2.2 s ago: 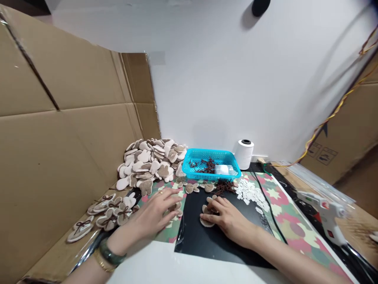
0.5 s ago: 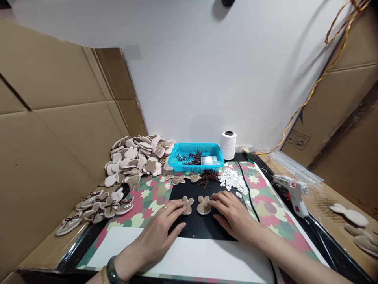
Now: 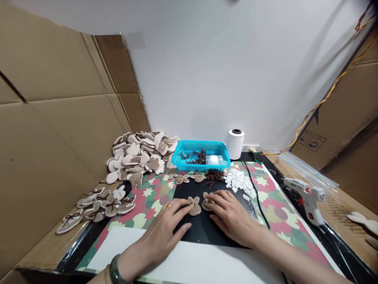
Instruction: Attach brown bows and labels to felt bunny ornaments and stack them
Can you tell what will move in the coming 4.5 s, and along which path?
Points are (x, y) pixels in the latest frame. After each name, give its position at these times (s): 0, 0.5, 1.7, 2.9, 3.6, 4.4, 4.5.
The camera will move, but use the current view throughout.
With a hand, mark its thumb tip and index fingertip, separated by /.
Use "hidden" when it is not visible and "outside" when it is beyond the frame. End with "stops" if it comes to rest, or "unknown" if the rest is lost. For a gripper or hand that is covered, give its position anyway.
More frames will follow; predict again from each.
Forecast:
brown felt bunny: (194, 207) (195, 206) (196, 207) (205, 207) (206, 208) (194, 204) (195, 204)
left hand: (186, 223)/(196, 207) (186, 234)/(200, 208) (198, 209)/(195, 210) (208, 205)/(206, 206) (209, 202)/(205, 201) (187, 221)/(199, 207) (187, 219)/(197, 207)
right hand: (212, 214)/(202, 207) (203, 224)/(197, 212) (194, 203)/(197, 202) (200, 225)/(204, 197) (200, 220)/(203, 196) (215, 227)/(204, 202) (215, 225)/(204, 202)

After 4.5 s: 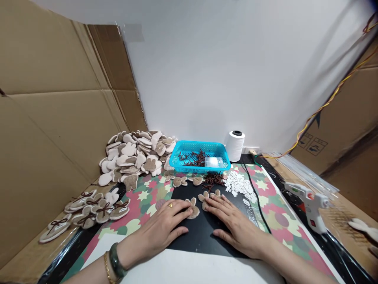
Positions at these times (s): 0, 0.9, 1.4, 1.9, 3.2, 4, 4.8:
brown felt bunny: (193, 209) hidden hidden (187, 209) (184, 208) stops
white hot glue gun: (309, 201) (309, 201) (326, 203) (242, 206) (210, 203) (214, 212) (216, 214)
left hand: (184, 226)/(195, 213) (218, 229)/(226, 197) (209, 219)/(221, 200) (174, 231)/(189, 212) (176, 242)/(190, 217) stops

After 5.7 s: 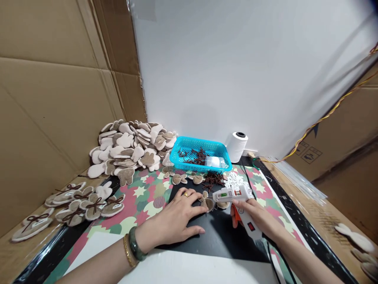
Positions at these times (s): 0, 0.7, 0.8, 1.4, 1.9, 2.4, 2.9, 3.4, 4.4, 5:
white hot glue gun: (239, 201) (236, 202) (236, 205) (242, 212) (242, 209) (252, 209) (258, 203) (259, 206) (263, 213) (264, 212)
left hand: (204, 232)/(211, 212) (203, 232)/(211, 212) (203, 232)/(211, 212) (201, 232)/(210, 212) (201, 233)/(210, 212) (201, 235)/(212, 211) (223, 226)/(229, 207) (223, 228)/(230, 207) (222, 232)/(229, 206) (222, 232)/(230, 207)
right hand: (231, 199)/(230, 215) (228, 202)/(229, 219) (228, 205)/(230, 222) (234, 211)/(233, 230) (233, 208)/(235, 228) (248, 204)/(238, 224) (251, 199)/(247, 220) unknown

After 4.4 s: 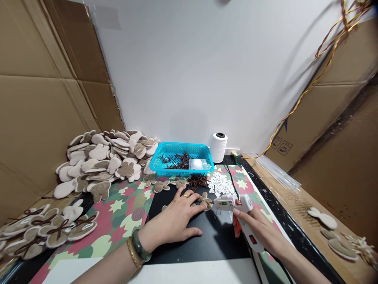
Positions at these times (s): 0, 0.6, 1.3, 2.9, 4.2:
white hot glue gun: (239, 210) (240, 209) (237, 209) hidden (277, 193)
left hand: (204, 236)/(210, 208) (204, 236)/(211, 209) (203, 235)/(211, 208) (200, 226)/(211, 205) (191, 199)/(194, 201)

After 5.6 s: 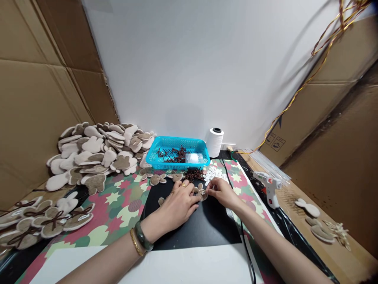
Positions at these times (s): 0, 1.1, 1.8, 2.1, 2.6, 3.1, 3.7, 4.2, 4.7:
small white label: hidden hidden hidden (222, 179) (220, 175) (176, 195) (177, 194) (174, 191) (181, 200)
left hand: (197, 204)/(202, 201) (196, 206)/(201, 201) (182, 182)/(183, 186) (181, 182)/(181, 188) (182, 184)/(184, 189) (191, 195)/(196, 194) (189, 192)/(189, 197) (186, 192)/(187, 197) (181, 206)/(180, 213)
right hand: (208, 191)/(207, 193) (207, 199)/(200, 200) (220, 179)/(220, 184) (227, 178)/(224, 179) (222, 175)/(221, 178) (198, 195)/(191, 198) (203, 194)/(198, 193) (196, 187)/(198, 192) (192, 197)/(192, 200)

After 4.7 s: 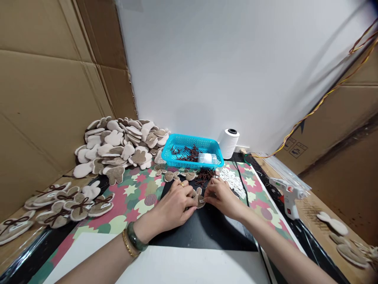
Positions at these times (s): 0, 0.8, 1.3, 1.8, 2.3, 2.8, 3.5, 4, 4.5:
small white label: hidden hidden hidden (228, 185) (233, 181) (201, 193) (197, 196) (185, 203) (183, 206)
left hand: (196, 205)/(194, 211) (195, 207)/(194, 211) (193, 193)/(193, 198) (190, 187)/(191, 189) (188, 183)/(194, 182) (198, 196)/(200, 195) (195, 196)/(194, 200) (168, 216)/(178, 214) (168, 218)/(180, 214)
right hand: (205, 197)/(206, 200) (207, 206)/(198, 204) (224, 187)/(220, 188) (232, 183)/(230, 188) (235, 180)/(233, 183) (203, 195)/(208, 192) (201, 191)/(203, 197) (189, 198)/(190, 202) (188, 200)/(187, 205)

